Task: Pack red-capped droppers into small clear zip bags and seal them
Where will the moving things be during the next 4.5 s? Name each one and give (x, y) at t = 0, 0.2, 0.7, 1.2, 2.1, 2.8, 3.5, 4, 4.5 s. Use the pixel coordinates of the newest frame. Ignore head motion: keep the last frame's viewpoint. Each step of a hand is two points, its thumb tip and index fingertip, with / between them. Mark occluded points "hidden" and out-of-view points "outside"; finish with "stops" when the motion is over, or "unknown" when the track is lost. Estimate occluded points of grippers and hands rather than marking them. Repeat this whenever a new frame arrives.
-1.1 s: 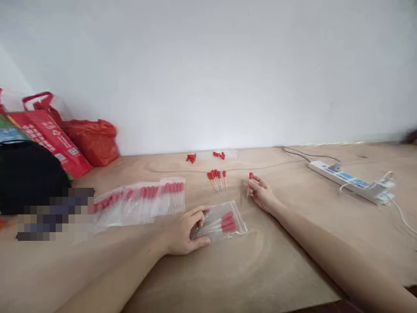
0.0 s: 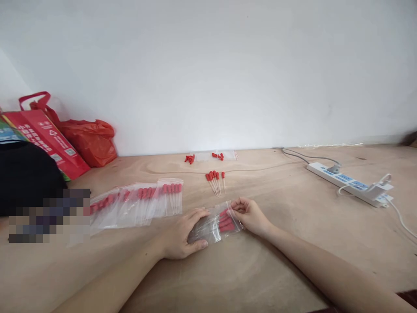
clear zip bag of droppers: (216, 223) (216, 224) (216, 225) (217, 225) (217, 225) (218, 224) (216, 223) (202, 240) (158, 199)
red-capped dropper: (223, 183) (223, 183) (224, 182) (226, 189) (231, 210) (217, 222) hidden hidden hidden
left hand: (205, 244)/(211, 215) (205, 244)/(211, 216) (205, 245)/(217, 224) (204, 246)/(215, 223) (205, 244)/(215, 217) (205, 243)/(217, 220) (206, 243)/(214, 215) (207, 220)/(204, 215) (162, 188)/(151, 184)
right hand: (227, 211)/(231, 211) (226, 211)/(227, 218) (225, 182)/(229, 180) unknown

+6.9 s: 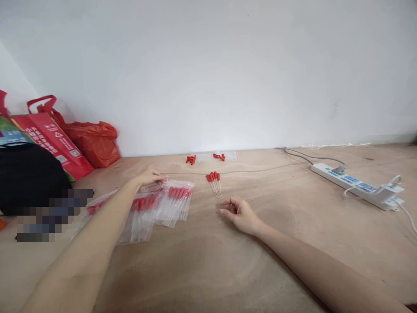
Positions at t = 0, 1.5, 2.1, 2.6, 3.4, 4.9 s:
small clear zip bag: hidden (202, 225) (204, 224) (204, 225) (205, 225) (217, 226)
right hand: (222, 212)/(220, 206) (232, 222)/(229, 223) (226, 225)/(226, 218) (226, 227)/(230, 227) (229, 247)/(215, 231) (217, 178)/(222, 178)

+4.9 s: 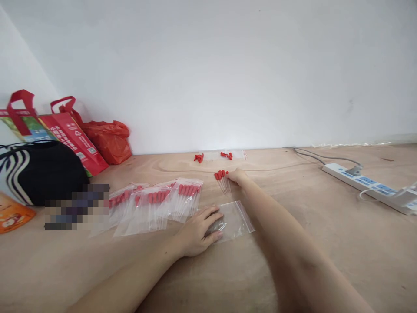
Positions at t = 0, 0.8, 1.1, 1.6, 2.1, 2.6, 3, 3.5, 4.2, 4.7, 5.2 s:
red-capped dropper: (228, 180) (258, 197) (258, 197) (235, 214) (228, 223) stops
red-capped dropper: (225, 180) (225, 180) (225, 180) (225, 180) (225, 180) (225, 180) (243, 183) (255, 199) (227, 218) stops
red-capped dropper: hidden (223, 181) (223, 181) (223, 181) (223, 181) (223, 181) (223, 181) (223, 181) (223, 181) (223, 180) (239, 181)
left hand: (221, 234)/(224, 217) (217, 237)/(221, 209) (212, 240)/(218, 213) (214, 240)/(219, 212) (214, 240)/(221, 212) (214, 243)/(222, 216) (213, 243)/(221, 216) (213, 241)/(220, 213) (213, 241)/(222, 214) stops
right hand: (225, 176)/(230, 176) (261, 188)/(266, 183) (262, 190)/(266, 186) (245, 212)/(244, 210) (243, 201)/(242, 205) (224, 172)/(225, 171) (249, 171)/(246, 172) (264, 188)/(267, 189) (244, 203)/(242, 208) (219, 182)/(224, 178) (234, 183)/(239, 185)

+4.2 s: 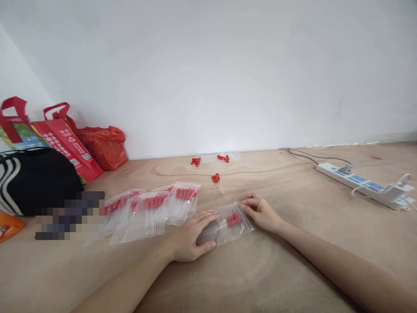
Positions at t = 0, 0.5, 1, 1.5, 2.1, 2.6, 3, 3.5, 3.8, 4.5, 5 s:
red-capped dropper: (220, 183) (220, 183) (236, 183) (247, 186) (259, 194) (240, 207) (227, 220) (227, 219) stops
red-capped dropper: (217, 185) (217, 185) (217, 185) (217, 185) (217, 185) (217, 185) (217, 185) (217, 185) (217, 185) (235, 178) (257, 197)
right hand: (242, 204)/(239, 210) (217, 184)/(222, 181) (231, 186)/(236, 187) (239, 190)/(246, 190) (257, 187)/(264, 181) (247, 201)/(249, 199) (240, 214)/(238, 209) (234, 212)/(236, 212) (239, 207)/(238, 210) (233, 174)/(231, 175) (263, 187)/(267, 186)

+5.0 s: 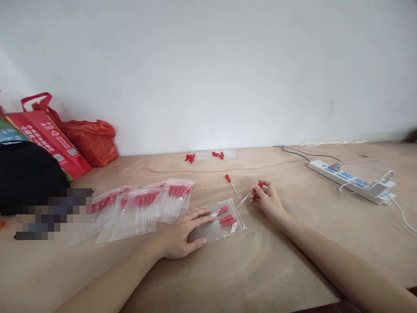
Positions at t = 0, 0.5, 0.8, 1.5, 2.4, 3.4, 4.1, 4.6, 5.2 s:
red-capped dropper: (250, 194) (230, 208) (219, 216) hidden hidden hidden hidden hidden hidden
red-capped dropper: (232, 185) (232, 185) (232, 185) (232, 183) (248, 197) (246, 199) (221, 216) (216, 221) (218, 223)
right hand: (255, 184)/(260, 183) (237, 206)/(239, 203) (234, 213)/(230, 217) (231, 184)/(235, 181) (252, 189)/(258, 184) (247, 194)/(256, 191) (233, 213)/(233, 212) (231, 208)/(236, 221) (237, 213)/(240, 206)

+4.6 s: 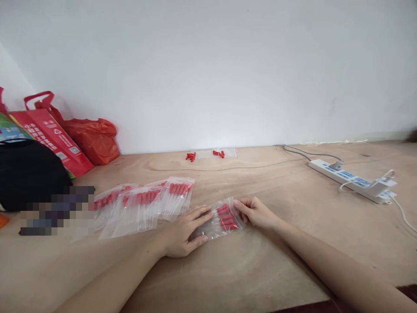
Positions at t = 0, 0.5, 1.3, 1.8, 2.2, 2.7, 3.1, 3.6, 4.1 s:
small clear zip bag: (218, 220) (217, 220) (219, 200) (220, 190) (220, 190) (216, 190) (216, 189) stops
right hand: (232, 206)/(236, 219) (237, 211)/(240, 204) unknown

